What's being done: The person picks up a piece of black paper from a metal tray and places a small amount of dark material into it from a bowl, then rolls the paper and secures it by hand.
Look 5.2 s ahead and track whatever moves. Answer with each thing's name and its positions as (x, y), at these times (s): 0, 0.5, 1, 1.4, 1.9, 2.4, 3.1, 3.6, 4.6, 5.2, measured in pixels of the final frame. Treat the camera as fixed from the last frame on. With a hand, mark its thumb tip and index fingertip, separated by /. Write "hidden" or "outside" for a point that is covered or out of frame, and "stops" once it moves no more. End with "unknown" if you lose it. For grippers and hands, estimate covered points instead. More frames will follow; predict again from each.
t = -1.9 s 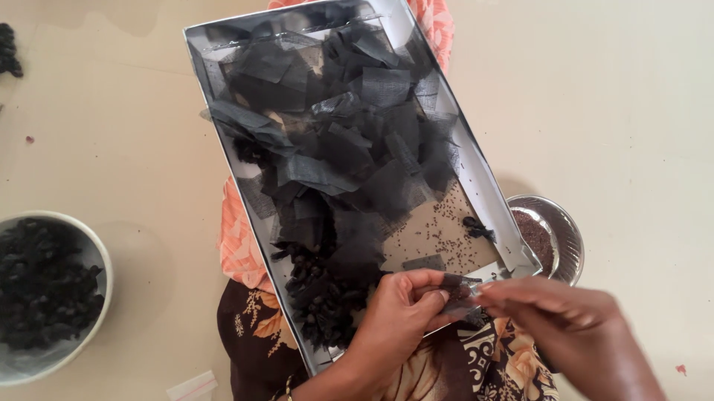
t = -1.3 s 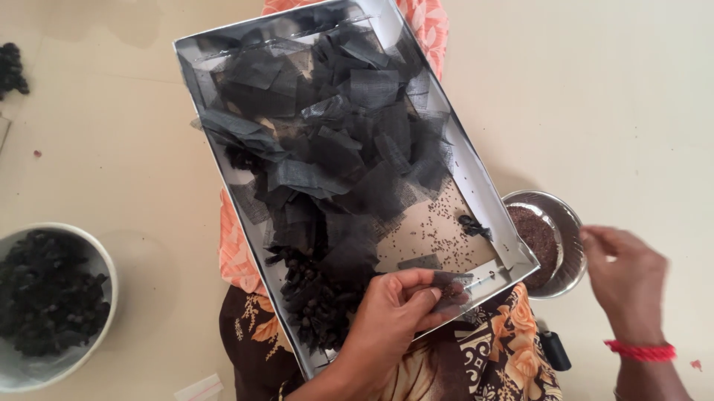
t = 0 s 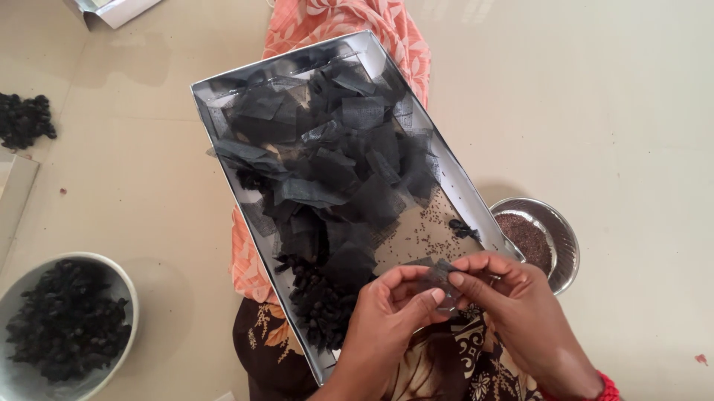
black mesh paper square: (437, 281) (429, 286) (428, 289) (430, 289) (431, 300) (438, 298) (433, 294) (441, 301) (453, 295) (444, 296)
left hand: (437, 290)/(440, 277) (422, 298)/(428, 283) (411, 287)/(418, 279) (417, 289)/(421, 279) (413, 298)/(428, 290) (412, 303)/(427, 294) (427, 308)/(428, 289) (433, 302)/(436, 292) (439, 299)/(438, 286) (435, 299)/(434, 296)
right hand: (459, 281)/(449, 272) (449, 292)/(435, 282) (448, 290)/(439, 282) (446, 293)/(436, 281) (453, 292)/(439, 292) (453, 309)/(433, 289) (454, 293)/(441, 288) (451, 300)/(440, 293) (463, 297)/(451, 288) (447, 305)/(432, 283)

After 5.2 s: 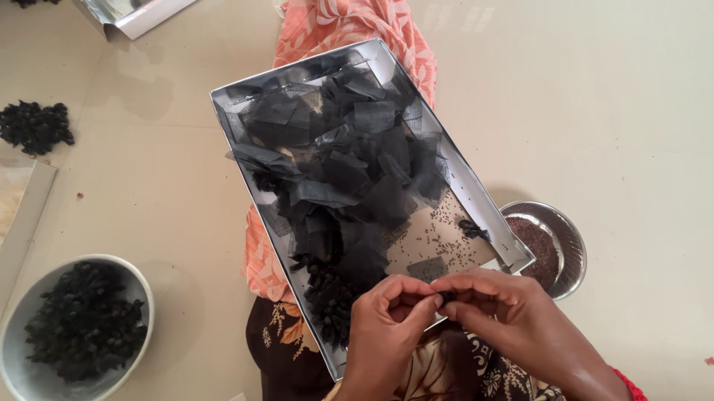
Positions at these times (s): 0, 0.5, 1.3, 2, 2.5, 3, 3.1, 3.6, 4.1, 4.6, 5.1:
black mesh paper square: (445, 297) (447, 297) (448, 299) (453, 302) (453, 297) (456, 296) (460, 299) (450, 297) (451, 296) (458, 290) (443, 302)
left hand: (436, 300)/(436, 297) (450, 317)/(447, 285) (440, 306)/(440, 297) (444, 311)/(442, 301) (431, 293)/(445, 278) (447, 316)/(450, 298) (450, 328)/(459, 306) (430, 287)/(448, 292) (444, 312)/(445, 303) (431, 291)/(441, 283) (440, 306)/(435, 298)
right hand: (449, 306)/(434, 285) (461, 295)/(451, 288) (456, 299)/(445, 291) (460, 303)/(452, 297) (471, 298)/(460, 295) (468, 302)/(459, 296) (468, 299)/(460, 301) (464, 305)/(455, 294) (462, 302)/(455, 297) (479, 302)/(469, 290) (452, 305)/(447, 300)

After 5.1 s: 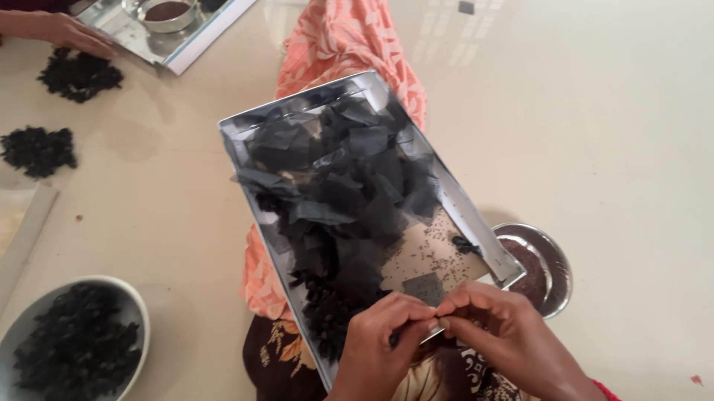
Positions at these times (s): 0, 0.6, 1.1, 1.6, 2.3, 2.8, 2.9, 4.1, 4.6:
black mesh paper square: (436, 319) (441, 326) (441, 317) (440, 318) (446, 313) (460, 237) (460, 237) hidden hidden
left hand: (434, 322)/(429, 315) (438, 345)/(438, 327) (430, 318)/(435, 313) (436, 325)/(435, 313) (439, 331)/(442, 317) (403, 303)/(412, 291) (399, 299)/(409, 289) (422, 286)/(415, 284) (421, 288)/(434, 280)
right hand: (446, 322)/(440, 317) (451, 326)/(443, 316) (450, 320)/(446, 306) (454, 326)/(450, 314) (453, 321)/(447, 315) (458, 266)/(453, 254) (436, 278)/(430, 263) (532, 240)/(525, 232) (511, 285)/(503, 277)

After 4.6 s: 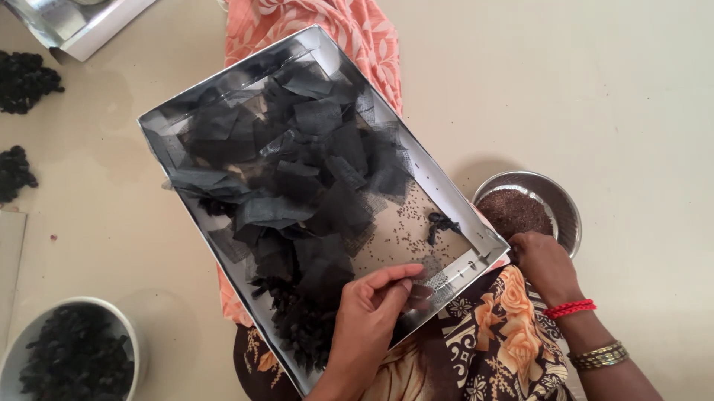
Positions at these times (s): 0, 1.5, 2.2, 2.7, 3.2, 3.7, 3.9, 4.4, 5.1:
black mesh paper square: (417, 281) (420, 293) (433, 288) (432, 289) (429, 285) (433, 285) (436, 286) (433, 286) (433, 292)
left hand: (409, 282)/(424, 269) (415, 290)/(435, 280) (419, 288)/(437, 280) (420, 289)/(438, 280) (413, 290)/(433, 279) (419, 294)/(441, 285) (419, 294)/(440, 286) (416, 291)/(438, 283) (421, 306)/(423, 287)
right hand: (520, 250)/(511, 241) (446, 289)/(436, 277) (473, 284)/(459, 269) (456, 300)/(440, 281) (463, 323)/(444, 285) (462, 290)/(450, 278) (462, 287)/(451, 277) (461, 287)/(450, 272) (449, 295)/(439, 284)

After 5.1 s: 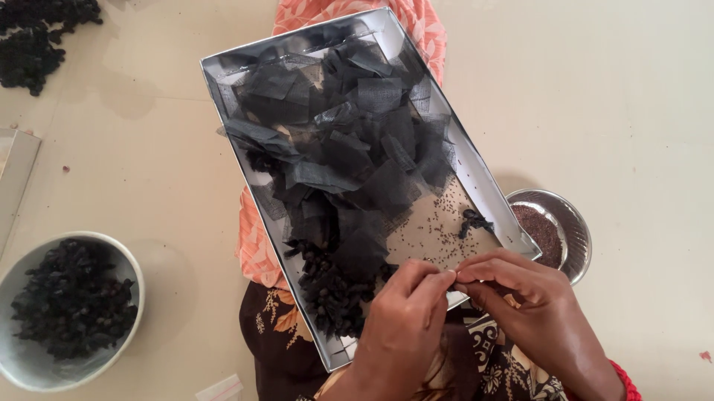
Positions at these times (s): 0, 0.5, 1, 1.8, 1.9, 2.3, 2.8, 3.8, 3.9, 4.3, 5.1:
black mesh paper square: (456, 281) (465, 283) (470, 285) (467, 293) (467, 293) (461, 293) (467, 293) (466, 301) (467, 303) (471, 297) (472, 292)
left hand: (446, 291)/(451, 274) (455, 290)/(462, 268) (457, 295)/(460, 281) (463, 299)/(459, 287) (459, 296)/(457, 287) (463, 297)/(453, 295) (457, 292)/(459, 278) (454, 299)/(459, 295) (456, 302)/(458, 298) (468, 310)/(465, 296) (463, 296)/(471, 285)
right hand: (470, 287)/(461, 275) (474, 291)/(466, 274) (484, 291)/(473, 271) (477, 297)/(463, 283) (477, 296)/(463, 281) (466, 298)/(459, 285) (468, 301)/(462, 288) (486, 322)/(469, 297) (485, 324)/(469, 304) (484, 308)/(474, 298) (486, 300)/(481, 284)

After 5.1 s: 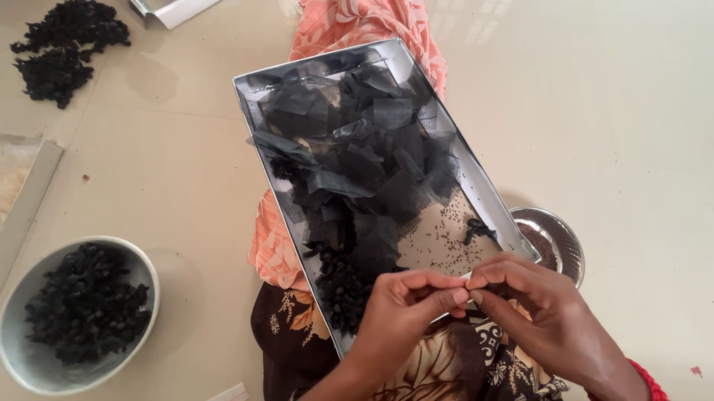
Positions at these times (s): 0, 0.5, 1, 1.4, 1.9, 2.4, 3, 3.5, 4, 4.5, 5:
black mesh paper square: (469, 293) (471, 292) (467, 293) (465, 293) (458, 308) (469, 223) hidden hidden hidden hidden hidden
black mesh paper square: (376, 238) (376, 238) (376, 238) (376, 238) (376, 238) (376, 238) (383, 232) (436, 263) (434, 264) (434, 273) (440, 287)
left hand: (460, 295)/(467, 285) (461, 320)/(464, 303) (458, 292)/(466, 282) (459, 306)/(458, 294) (454, 317)/(455, 308) (383, 267)/(391, 256) (362, 264)/(360, 249) (424, 273)/(424, 275) (425, 273)/(418, 231) (417, 266)/(424, 242) (426, 272)/(446, 272)
right hand: (481, 300)/(476, 285) (482, 297)/(477, 288) (478, 297)/(470, 284) (476, 297)/(470, 285) (470, 314)/(467, 299) (461, 262)/(458, 252) (405, 252)/(405, 232) (494, 260)/(486, 244) (516, 280)/(511, 269) (524, 276)/(518, 272) (530, 273)/(528, 269)

